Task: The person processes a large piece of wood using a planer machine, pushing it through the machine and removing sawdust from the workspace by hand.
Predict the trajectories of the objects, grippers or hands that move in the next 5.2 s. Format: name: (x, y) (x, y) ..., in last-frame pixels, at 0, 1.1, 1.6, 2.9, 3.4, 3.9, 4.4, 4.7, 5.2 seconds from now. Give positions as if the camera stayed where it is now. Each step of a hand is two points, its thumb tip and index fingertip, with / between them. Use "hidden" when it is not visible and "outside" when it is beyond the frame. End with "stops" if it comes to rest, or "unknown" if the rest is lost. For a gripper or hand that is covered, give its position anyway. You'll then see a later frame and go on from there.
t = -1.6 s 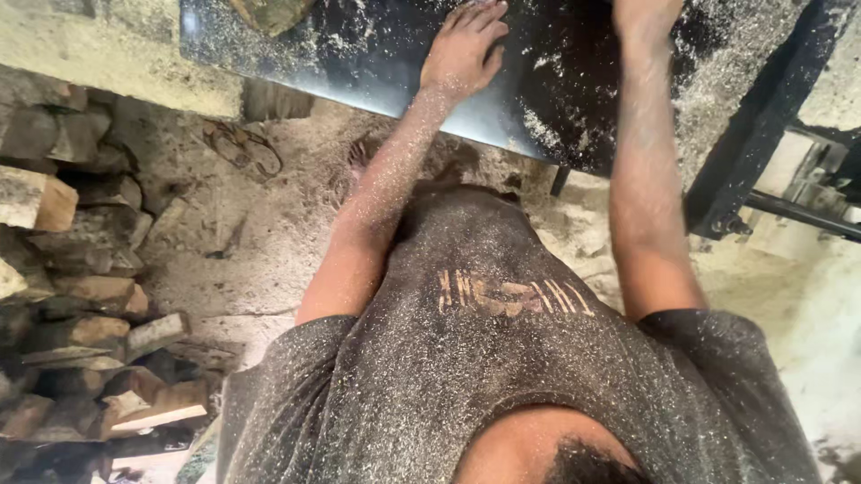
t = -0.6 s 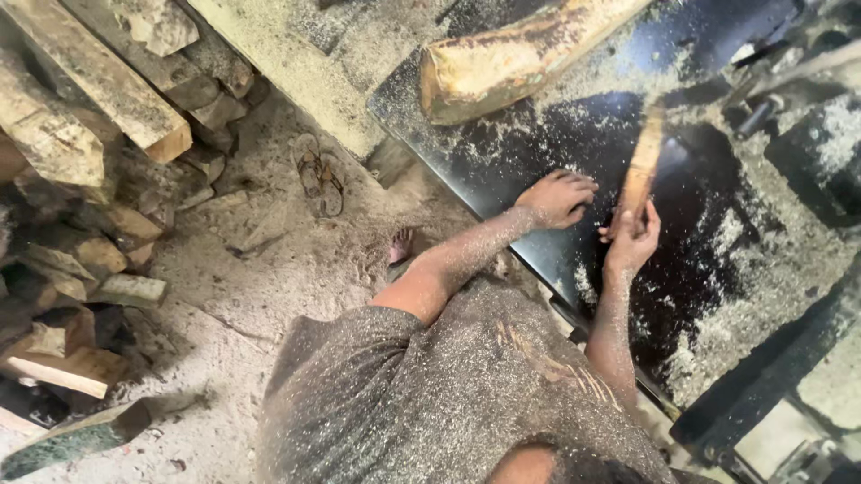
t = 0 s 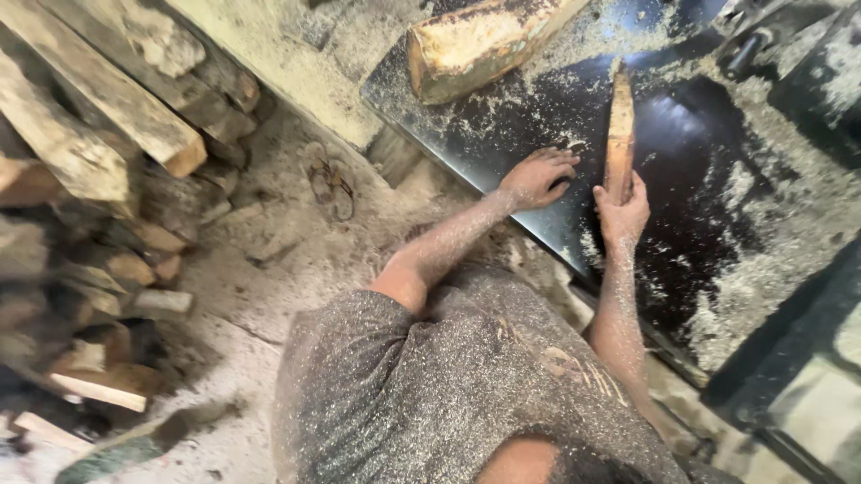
short reddish wooden stick: (620, 137) (711, 208) (844, 324) stops
left hand: (565, 188)/(571, 177) (558, 181)/(562, 176) (560, 183)/(563, 179) (567, 203)/(573, 201) (566, 181)/(573, 173) (559, 173)/(564, 165) stops
right hand: (596, 190)/(627, 174) (660, 245)/(696, 245) (787, 339)/(838, 352) (652, 266)/(667, 261) (651, 262)/(660, 257) (656, 253)/(663, 247) (661, 255)/(679, 249) (662, 258)/(669, 253) (660, 258)/(665, 254)

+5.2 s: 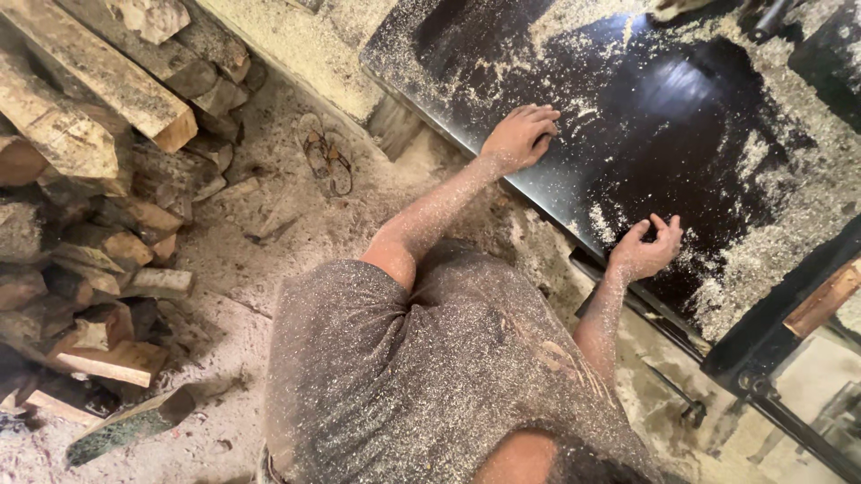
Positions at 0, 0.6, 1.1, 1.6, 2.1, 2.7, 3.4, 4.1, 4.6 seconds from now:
large curved log: (681, 7) (681, 7) (681, 7) (626, 91) (698, 170) (692, 176) (654, 144) (492, 93) (492, 93)
left hand: (544, 138)/(550, 131) (535, 119)/(534, 108) (545, 145)/(534, 145) (520, 108)/(516, 102) (577, 160)/(559, 124) (632, 227)/(649, 149) (552, 269)/(557, 192) (560, 194)/(564, 180) (543, 208)/(529, 203)
right hand: (644, 225)/(650, 220) (640, 223)/(644, 220) (636, 223)/(639, 218) (628, 207)/(639, 200) (678, 206)/(681, 202) (642, 169)/(672, 168) (564, 222)/(617, 193) (614, 187)/(629, 171) (610, 223)/(613, 215)

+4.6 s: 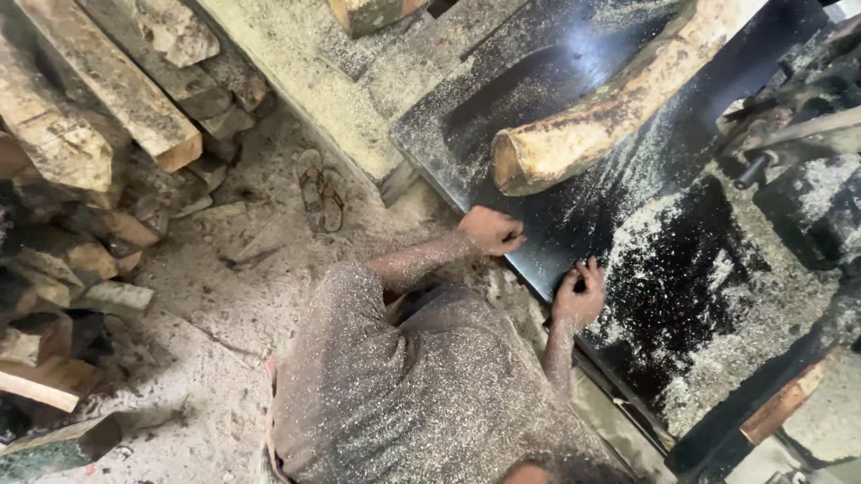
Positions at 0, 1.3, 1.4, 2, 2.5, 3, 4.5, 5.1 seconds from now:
left hand: (523, 240)/(511, 234) (387, 147)/(373, 135) (359, 126)/(343, 115) (312, 29)/(283, 24) (454, 166)/(469, 118) (439, 152)/(463, 123) (449, 194)/(459, 125) (454, 205)/(464, 131)
right hand: (573, 268)/(577, 262) (538, 244)/(542, 236) (534, 243)/(538, 236) (573, 273)/(572, 268) (591, 280)/(592, 277) (587, 278)/(585, 275) (590, 276)/(587, 274) (589, 287)/(587, 284)

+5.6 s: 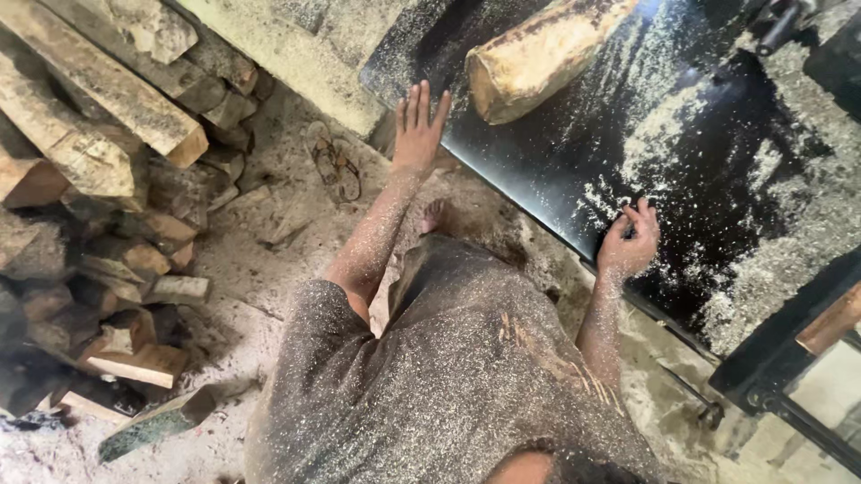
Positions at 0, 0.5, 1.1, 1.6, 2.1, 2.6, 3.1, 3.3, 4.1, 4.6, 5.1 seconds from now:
left hand: (456, 162)/(444, 87) (457, 167)/(443, 89) (458, 168)/(444, 89) (460, 166)/(448, 89) (451, 165)/(466, 120) (450, 141)/(439, 103) (431, 125)/(413, 85) (440, 126)/(423, 89) (442, 122)/(428, 90) (455, 128)/(438, 93) (460, 76)/(450, 41)
right hand: (629, 209)/(625, 208) (628, 213)/(627, 209) (630, 215)/(628, 210) (631, 215)/(628, 212) (628, 217)/(625, 215) (634, 212)/(659, 198) (625, 192)/(654, 185) (616, 193)/(643, 185) (616, 236)/(615, 232) (620, 233)/(627, 223) (681, 236)/(693, 232)

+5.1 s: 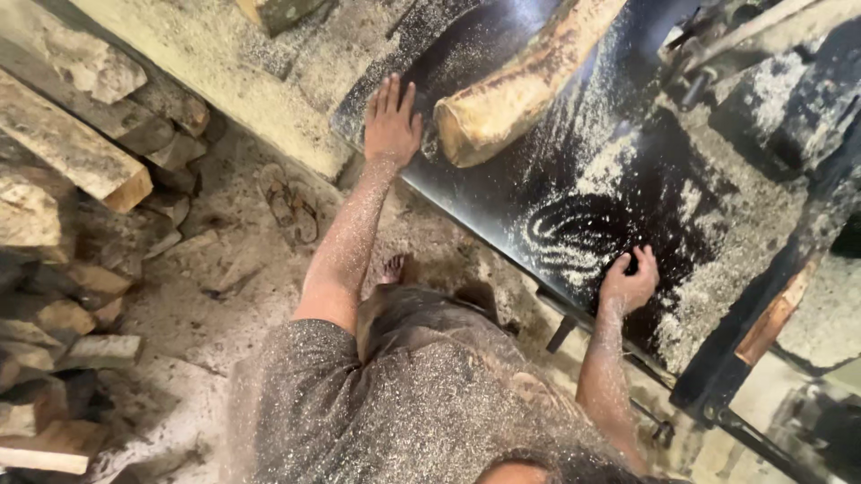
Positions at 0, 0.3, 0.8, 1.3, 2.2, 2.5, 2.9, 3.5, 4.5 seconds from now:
left hand: (418, 111)/(407, 79) (420, 96)/(410, 61) (428, 91)/(414, 57) (431, 89)/(416, 59) (427, 96)/(414, 70) (422, 93)/(405, 65) stops

